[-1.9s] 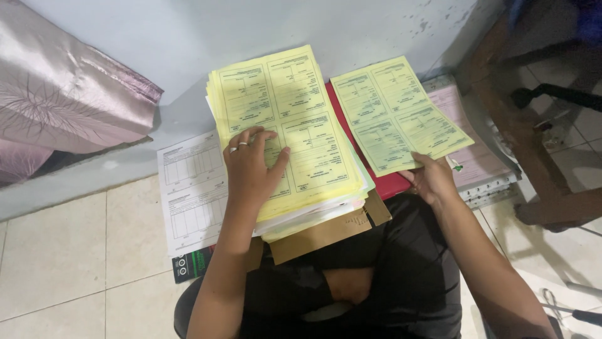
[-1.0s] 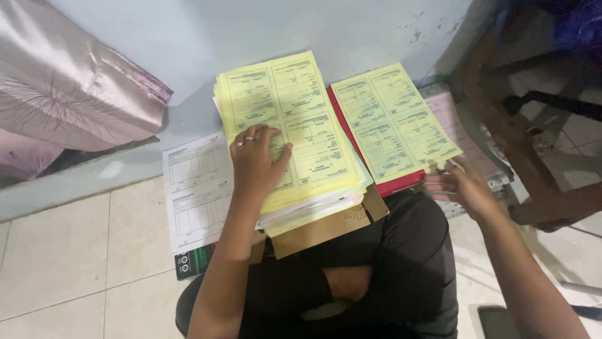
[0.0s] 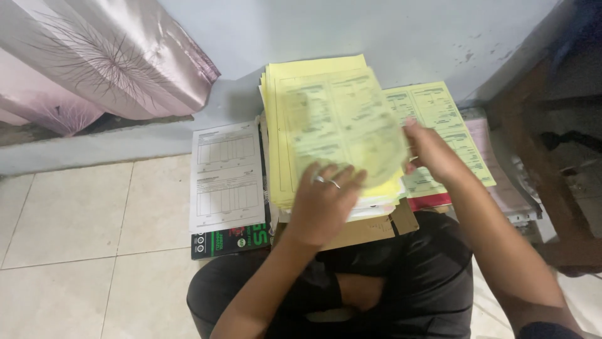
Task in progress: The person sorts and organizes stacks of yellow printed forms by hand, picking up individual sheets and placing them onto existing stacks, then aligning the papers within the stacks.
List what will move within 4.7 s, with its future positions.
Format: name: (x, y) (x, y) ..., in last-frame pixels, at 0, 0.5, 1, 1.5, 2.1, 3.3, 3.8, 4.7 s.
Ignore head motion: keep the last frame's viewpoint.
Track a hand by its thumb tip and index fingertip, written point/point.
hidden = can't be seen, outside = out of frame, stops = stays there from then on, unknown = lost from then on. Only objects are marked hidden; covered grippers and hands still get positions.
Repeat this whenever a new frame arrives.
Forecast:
yellow four-panel form: (342, 130) (422, 153) (429, 145) (428, 137) stops
left hand: (354, 190)/(366, 173) (354, 161)/(346, 137) (343, 161)/(332, 137) (344, 160)/(333, 137) (343, 160)/(332, 136) (339, 161)/(330, 136) (335, 164)/(326, 137) (274, 158)/(258, 146)
right hand: (405, 123)/(391, 138) (457, 141)/(454, 136) (466, 129)/(467, 122) (463, 123)/(467, 116) (464, 127)/(479, 115) (358, 177)/(360, 155) (336, 190)/(340, 154) (373, 146)/(389, 116)

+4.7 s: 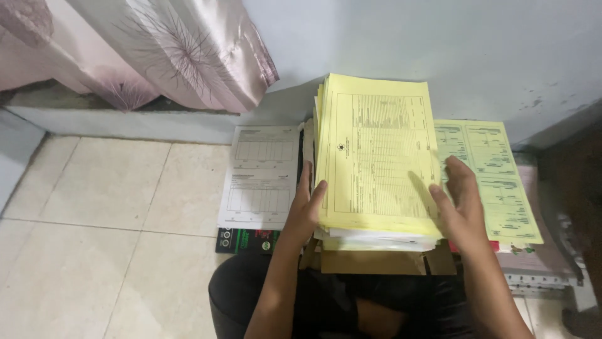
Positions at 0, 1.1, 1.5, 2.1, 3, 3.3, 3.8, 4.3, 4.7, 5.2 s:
yellow form with emblem: (379, 153) (378, 151) (376, 135) (376, 132) (379, 152) (383, 150) (382, 135) (380, 148) (380, 149) (376, 131)
left hand: (327, 179)/(307, 161) (353, 230)/(359, 196) (355, 193)/(357, 186) (343, 172)/(347, 171) (362, 209)/(364, 203) (355, 238)/(367, 198) (356, 205)/(353, 185) (360, 228)/(356, 196) (346, 231)/(365, 192) (344, 209)/(355, 181)
right hand: (431, 188)/(452, 159) (398, 235)/(393, 191) (395, 208)/(399, 189) (396, 185)/(401, 196) (385, 211)/(391, 200) (387, 244)/(379, 196) (392, 205)/(389, 192) (370, 215)/(386, 189) (383, 239)/(374, 188) (391, 222)/(383, 192)

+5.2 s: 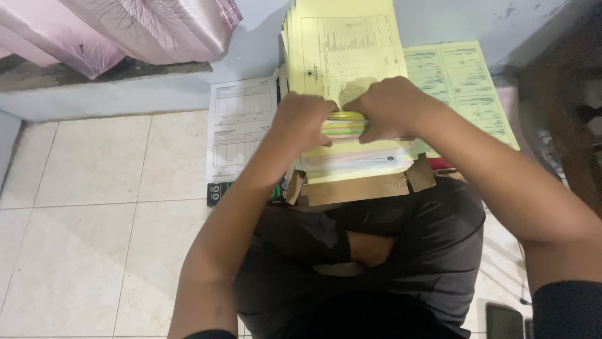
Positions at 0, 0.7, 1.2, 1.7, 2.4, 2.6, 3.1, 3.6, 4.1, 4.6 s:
yellow form with emblem: (348, 57) (350, 49) (351, 66) (348, 66) (344, 71) (344, 70) (358, 99) (407, 156) (462, 116) (457, 105)
left hand: (323, 139)/(331, 109) (327, 127)/(313, 109) (327, 103)/(319, 110) (328, 147)/(326, 135) (333, 154)/(334, 135) (331, 142)/(330, 139) (374, 166)/(373, 165) (423, 241)/(439, 190) (379, 113)/(353, 73) (372, 110)/(351, 76)
right hand: (368, 139)/(358, 113) (366, 124)/(368, 110) (344, 101)/(354, 109) (342, 147)/(355, 114) (343, 148)/(351, 120) (368, 135)/(363, 129) (437, 112)/(436, 88) (458, 135)/(448, 132) (520, 107)/(513, 105) (509, 103)/(507, 100)

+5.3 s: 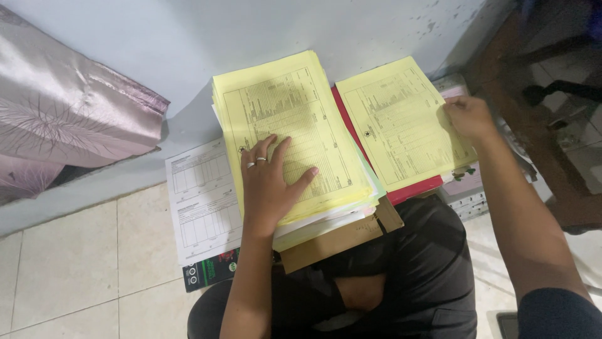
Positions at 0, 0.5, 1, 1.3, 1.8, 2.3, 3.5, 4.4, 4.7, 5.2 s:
yellow form with emblem: (287, 133) (287, 133) (287, 133) (287, 133) (287, 133) (287, 133) (273, 151) (295, 147) (342, 172) (403, 133)
left hand: (314, 169)/(287, 141) (315, 170)/(287, 141) (315, 170)/(287, 140) (315, 170)/(288, 141) (315, 171)/(288, 140) (295, 165)/(290, 145) (301, 216)/(293, 192) (317, 220)/(316, 202) (388, 257)/(392, 239) (313, 172)/(295, 147)
right hand: (449, 110)/(446, 107) (451, 111)/(448, 107) (461, 106)/(467, 93) (431, 132)/(449, 110) (428, 135)/(448, 110) (324, 179)/(317, 143) (287, 192)/(286, 157) (366, 150)/(367, 135) (392, 161)/(386, 166) (452, 127)/(442, 123)

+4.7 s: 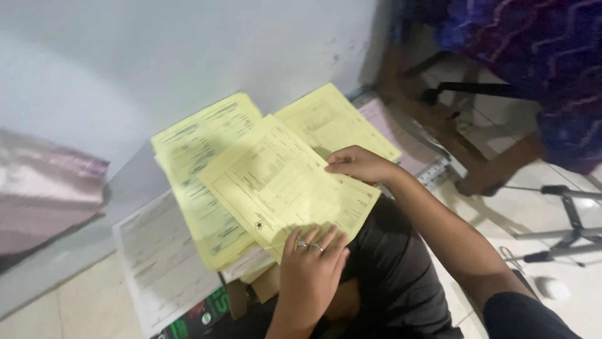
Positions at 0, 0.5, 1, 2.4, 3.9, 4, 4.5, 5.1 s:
yellow form with emblem: (290, 188) (337, 146) (339, 136) (335, 136) stops
left hand: (346, 252)/(345, 235) (265, 195)/(244, 177) (266, 192)/(243, 174) (349, 127)/(304, 123) (359, 140)/(312, 135) (360, 141)/(314, 135) (368, 148)/(328, 130) (221, 230)/(207, 211)
right hand: (332, 170)/(329, 176) (374, 132)/(366, 130) (373, 119)/(370, 113) (362, 112)/(356, 98) (388, 141)/(384, 124) (388, 141)/(384, 125) (385, 144)/(387, 126) (311, 182)/(307, 174)

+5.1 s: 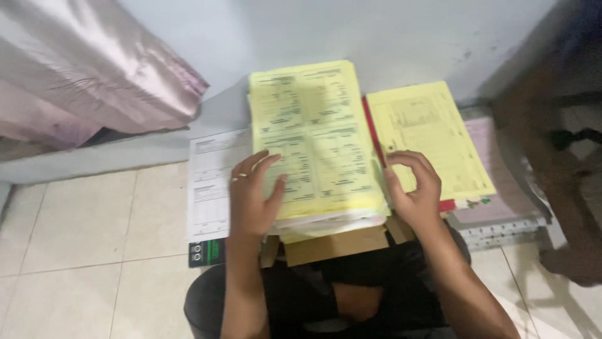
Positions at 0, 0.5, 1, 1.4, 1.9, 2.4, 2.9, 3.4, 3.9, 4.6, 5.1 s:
yellow four-panel form: (309, 136) (310, 137) (325, 135) (343, 145) (392, 136) (428, 143) (423, 138) stops
left hand: (285, 180)/(280, 157) (276, 184)/(249, 147) (270, 168)/(256, 145) (282, 149)/(277, 130) (285, 154)/(268, 130) (283, 154)/(271, 129) (284, 154)/(271, 131) (285, 154)/(272, 131) (284, 154)/(270, 130) (287, 149)/(263, 129) (270, 153)/(252, 137)
right hand: (386, 171)/(386, 162) (340, 165)/(365, 134) (374, 162)/(379, 149) (383, 151)/(385, 146) (430, 142)/(440, 133) (468, 145)/(468, 144) (461, 143)/(460, 139) (461, 143)/(463, 137) (470, 144)/(490, 117) (360, 167)/(365, 131) (347, 131)/(355, 109)

